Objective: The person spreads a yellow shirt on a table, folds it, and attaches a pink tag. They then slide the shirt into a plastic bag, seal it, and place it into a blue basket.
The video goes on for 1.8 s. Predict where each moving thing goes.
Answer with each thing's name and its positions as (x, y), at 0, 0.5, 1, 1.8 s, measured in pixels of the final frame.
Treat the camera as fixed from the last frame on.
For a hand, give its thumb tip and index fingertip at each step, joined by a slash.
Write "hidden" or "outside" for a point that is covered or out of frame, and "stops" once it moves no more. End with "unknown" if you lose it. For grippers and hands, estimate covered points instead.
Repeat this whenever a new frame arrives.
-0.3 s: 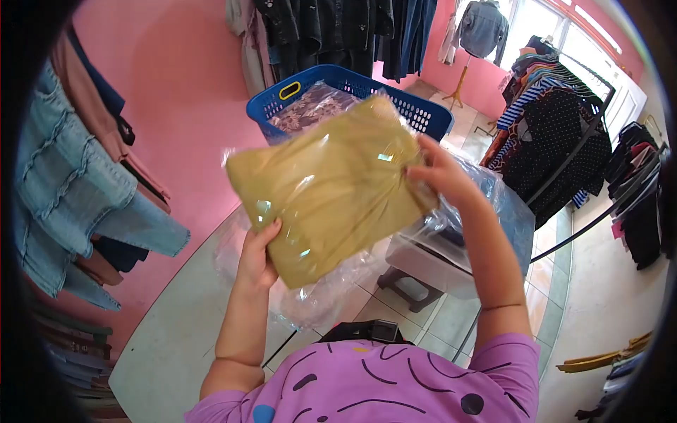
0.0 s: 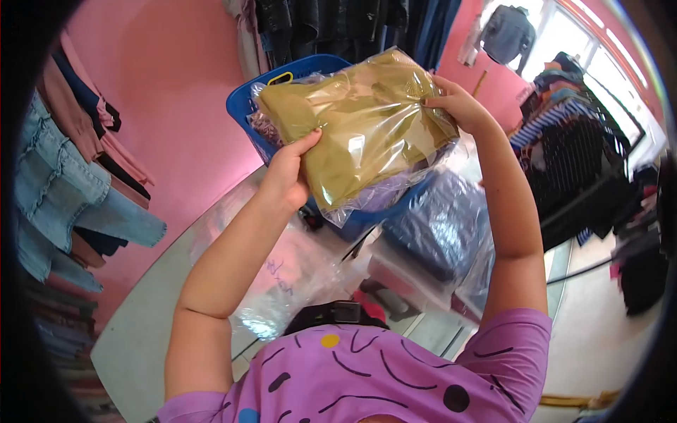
yellow shirt in a clear plastic bag: (362, 127) (380, 135) (377, 160) (386, 157)
left hand: (319, 132)/(326, 130) (364, 140)/(361, 144) (359, 182)/(337, 180) (350, 190)/(361, 166)
right hand: (424, 105)/(415, 85) (409, 117)/(397, 106) (409, 136)/(402, 120) (414, 144)/(414, 146)

